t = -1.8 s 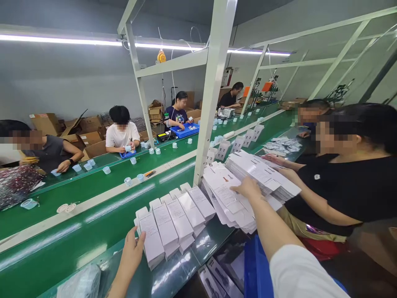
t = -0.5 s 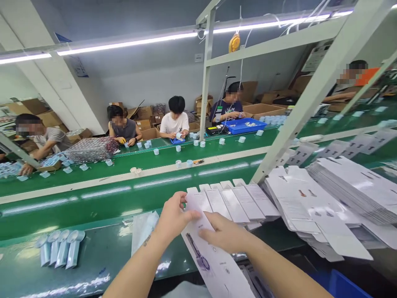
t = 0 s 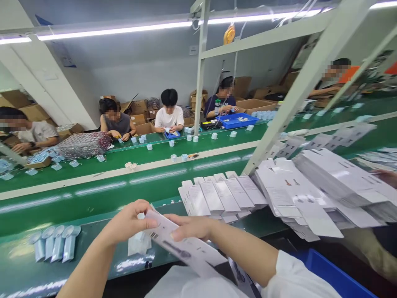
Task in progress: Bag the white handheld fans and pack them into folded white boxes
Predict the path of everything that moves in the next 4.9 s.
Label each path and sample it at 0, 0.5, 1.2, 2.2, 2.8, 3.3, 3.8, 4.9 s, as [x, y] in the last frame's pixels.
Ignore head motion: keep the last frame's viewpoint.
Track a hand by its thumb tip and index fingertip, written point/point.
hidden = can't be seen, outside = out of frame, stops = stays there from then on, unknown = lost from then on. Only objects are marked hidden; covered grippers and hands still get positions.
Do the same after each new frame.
white folding product box: [183, 246] [177, 229] [162, 231] [161, 226] [173, 219] [178, 209] [184, 206] [178, 198]
white folding product box: hidden hidden hidden hidden [283, 178] [295, 183] hidden [206, 232]
left hand: [160, 222]/[155, 220] [139, 215]/[143, 190] [144, 215]/[142, 196] [157, 224]/[150, 211] [155, 197]/[165, 198] [184, 208]/[172, 202] [183, 191]/[173, 190] [190, 210]/[181, 206]
right hand: [172, 249]/[158, 225] [177, 234]/[154, 212] [160, 239]/[152, 224] [170, 241]/[153, 208] [176, 241]/[173, 215] [292, 183]/[309, 186] unknown

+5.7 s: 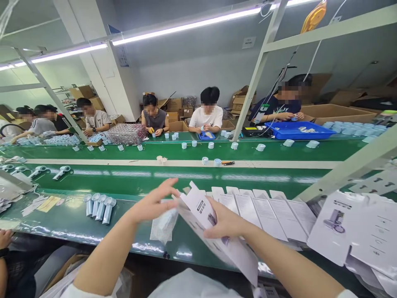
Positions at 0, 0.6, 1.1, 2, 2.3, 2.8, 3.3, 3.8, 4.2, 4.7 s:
white folding product box: [214, 229] [191, 196] [197, 202] [211, 220] [210, 221] [203, 229] [194, 224] [181, 212] [213, 201] [221, 206]
white folding product box: [350, 230] [350, 230] [350, 230] [350, 230] [350, 230] [350, 230] [350, 230] [350, 230] [357, 222] [364, 224]
left hand: [179, 202]/[177, 201] [192, 203]/[189, 209] [179, 192]/[184, 196] [198, 212]/[209, 204] [202, 215]/[205, 199] [204, 226]/[196, 205] [188, 215]/[185, 198] [182, 208]/[179, 203] [221, 210]/[207, 196] [221, 193]/[209, 187]
right hand: [205, 236]/[193, 202] [192, 211]/[193, 188] [199, 215]/[195, 201] [211, 227]/[204, 215] [202, 237]/[205, 200] [201, 246]/[197, 207] [195, 246]/[186, 204] [190, 251]/[183, 229] [330, 218]/[343, 217] [372, 219]/outside

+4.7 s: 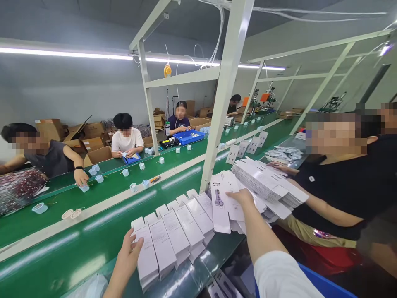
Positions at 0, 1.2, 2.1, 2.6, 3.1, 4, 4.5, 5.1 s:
white folding product box: [226, 199] outside outside outside outside outside outside outside
left hand: [142, 236]/[133, 230] outside unknown
right hand: [227, 194]/[238, 192] outside/[116, 277] outside outside outside outside outside outside

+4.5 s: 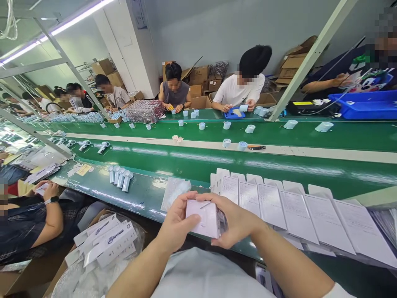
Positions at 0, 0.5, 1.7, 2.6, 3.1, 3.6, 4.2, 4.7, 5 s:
white folding product box: [202, 219] [201, 228] [207, 195] stops
white handheld fan: [127, 180] [127, 180] [127, 180] [176, 190] [183, 190] [171, 206] [178, 211] [178, 209] [168, 197]
translucent plastic bag: hidden [176, 192] [167, 185] [167, 188] [160, 191] [160, 188] [155, 190] [161, 190] [163, 189]
left hand: [201, 215]/[194, 195] [200, 221]/[190, 205] [165, 195]/[167, 196] [166, 202]/[168, 203] [146, 200]/[151, 199] [158, 200]/[160, 202] [153, 200]/[158, 200] [163, 197]/[166, 199] [167, 203]/[165, 187]
right hand: [212, 240]/[195, 198] [221, 253]/[193, 207] [193, 214]/[188, 209] [170, 185]/[171, 187] [176, 188]/[178, 185] [167, 202]/[162, 195] [170, 204]/[172, 203] [174, 197]/[178, 201] [163, 185]/[166, 194]

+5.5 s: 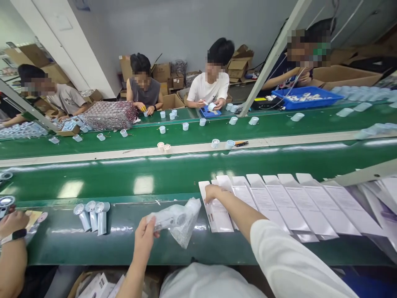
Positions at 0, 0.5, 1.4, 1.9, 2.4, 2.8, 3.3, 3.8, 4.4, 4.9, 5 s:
white folding product box: [216, 210] [216, 209] [216, 225] [188, 162] [195, 164] stops
white handheld fan: [167, 219] [202, 204] [239, 235] hidden hidden hidden hidden hidden hidden hidden hidden
translucent plastic bag: [169, 219] [202, 202] [228, 230] hidden hidden hidden hidden hidden hidden hidden hidden
white product box with fan picture: outside outside outside outside outside outside outside [142, 265] [148, 219] stops
translucent plastic bag: hidden hidden hidden hidden hidden hidden outside outside [116, 262] [90, 288] [83, 287]
left hand: [155, 217]/[158, 222] [184, 201]/[184, 204] [229, 249]/[232, 249] outside outside outside outside outside [93, 278]/[95, 274] outside outside
right hand: [201, 199]/[202, 194] [208, 220]/[202, 215] [232, 245]/[222, 219] [191, 176]/[195, 167] unknown

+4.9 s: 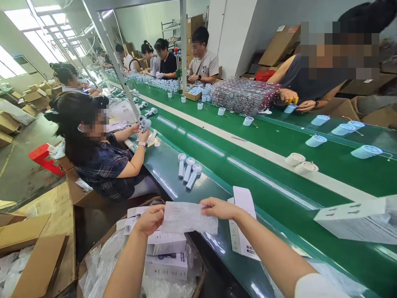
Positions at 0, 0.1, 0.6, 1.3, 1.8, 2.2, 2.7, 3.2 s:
white product box with fan picture: [244, 223] [244, 223] [244, 223] [244, 223] [244, 223] [244, 223] [244, 223] [238, 218]
translucent plastic bag: [190, 218] [185, 211] [166, 222] [205, 250] outside outside outside [219, 252]
white handheld fan: [194, 175] [194, 175] [196, 175] outside outside outside outside [217, 252]
left hand: [167, 208]/[173, 209] [162, 213]/[169, 214] [171, 222]/[167, 231] [230, 288]/[225, 287] outside outside outside [206, 248]/[201, 241]
right hand: [202, 216]/[205, 217] [196, 210]/[200, 210] [188, 173]/[191, 174] outside/[226, 268] outside outside outside [233, 209]/[247, 186]

